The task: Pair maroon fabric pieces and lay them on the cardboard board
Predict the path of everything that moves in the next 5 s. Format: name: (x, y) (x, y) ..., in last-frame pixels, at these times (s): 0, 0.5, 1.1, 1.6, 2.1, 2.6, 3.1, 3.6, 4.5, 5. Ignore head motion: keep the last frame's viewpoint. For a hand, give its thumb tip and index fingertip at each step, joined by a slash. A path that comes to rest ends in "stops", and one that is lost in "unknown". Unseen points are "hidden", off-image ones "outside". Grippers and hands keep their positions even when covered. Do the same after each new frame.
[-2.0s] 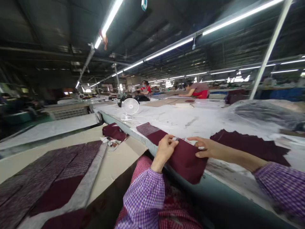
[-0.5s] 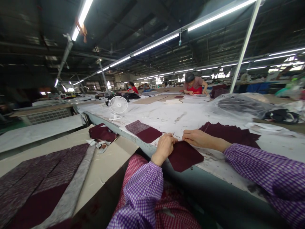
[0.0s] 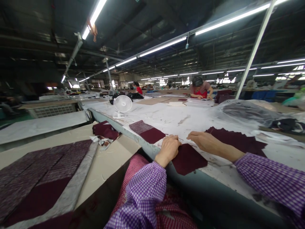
maroon fabric pocket piece: (152, 135) (152, 135) (152, 135) (152, 135) (152, 135) (152, 134) (151, 134) (129, 127) (177, 143) (180, 158)
left hand: (178, 144)/(183, 146) (171, 144)/(172, 147) (166, 143)/(167, 143) (166, 145)/(167, 149) (155, 140)/(152, 136) (149, 140)/(152, 139) (145, 134)/(147, 135) (121, 135)/(125, 135) (165, 135)/(164, 146) (177, 143)/(175, 134)

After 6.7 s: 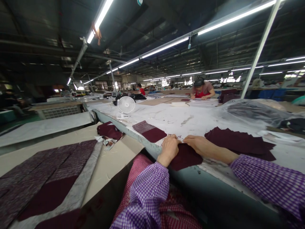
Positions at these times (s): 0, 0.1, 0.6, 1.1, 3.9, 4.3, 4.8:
maroon fabric pocket piece: (154, 134) (154, 134) (154, 134) (154, 134) (106, 125) (173, 142) (185, 156)
left hand: (177, 143)/(182, 144) (176, 143)/(181, 145) (169, 143)/(172, 145) (164, 142)/(166, 142) (102, 126)/(102, 129) (171, 147)/(174, 148) (179, 140)/(179, 138)
right hand: (190, 142)/(183, 144) (189, 144)/(183, 146) (189, 146)/(178, 145) (186, 144)/(176, 145) (155, 136)/(154, 134) (169, 128)/(167, 133) (188, 146)/(182, 139)

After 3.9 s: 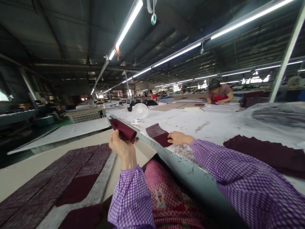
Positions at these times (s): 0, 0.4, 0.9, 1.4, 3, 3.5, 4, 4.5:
maroon fabric pocket piece: (124, 130) (187, 149) (201, 165) (203, 167) (201, 166) stops
left hand: (122, 130)/(122, 133) (185, 154)/(188, 155) (193, 147)/(193, 145) (197, 151)/(199, 152) (187, 151)/(189, 154) (183, 151)/(184, 154) (178, 151)/(181, 154) (171, 145)/(171, 143)
right hand: (168, 142)/(167, 140) (182, 134)/(180, 139) (204, 155)/(196, 147) (206, 149)/(203, 150) (206, 153)/(200, 156) (200, 154)/(190, 153) (200, 152)/(186, 153) (196, 154)/(188, 150)

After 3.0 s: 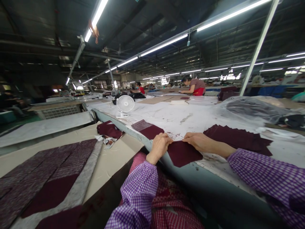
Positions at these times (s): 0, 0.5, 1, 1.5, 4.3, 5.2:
maroon fabric pocket piece: (152, 132) (152, 132) (152, 132) (152, 132) (149, 122) (168, 125)
stack of patterned maroon fabric: (146, 128) (146, 128) (146, 128) (146, 128) (144, 118) (164, 115)
left hand: (172, 141)/(174, 144) (168, 142)/(169, 144) (164, 142)/(166, 144) (157, 136)/(157, 135) (152, 139)/(157, 135) (173, 142)/(167, 130)
right hand: (188, 142)/(183, 145) (183, 143)/(175, 143) (184, 141)/(171, 143) (179, 143)/(172, 140) (153, 124)/(152, 121) (169, 127)/(166, 127)

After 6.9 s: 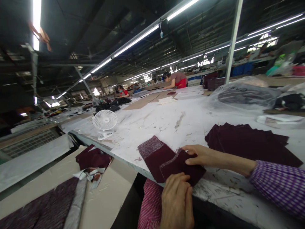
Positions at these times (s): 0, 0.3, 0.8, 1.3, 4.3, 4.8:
maroon fabric pocket piece: (183, 168) (196, 184) (189, 175) (176, 160) hidden hidden
left hand: (188, 190)/(196, 191) (173, 161)/(173, 155) (171, 161)/(169, 160) (162, 156)/(158, 156) outside outside
right hand: (184, 163)/(181, 157) (191, 166)/(184, 159) (187, 157)/(194, 162) (187, 159)/(198, 167) unknown

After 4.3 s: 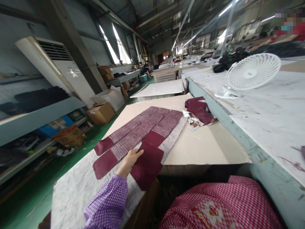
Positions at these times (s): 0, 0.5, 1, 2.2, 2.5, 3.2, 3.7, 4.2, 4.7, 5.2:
left hand: (146, 149)/(142, 155) (153, 158)/(155, 154) unknown

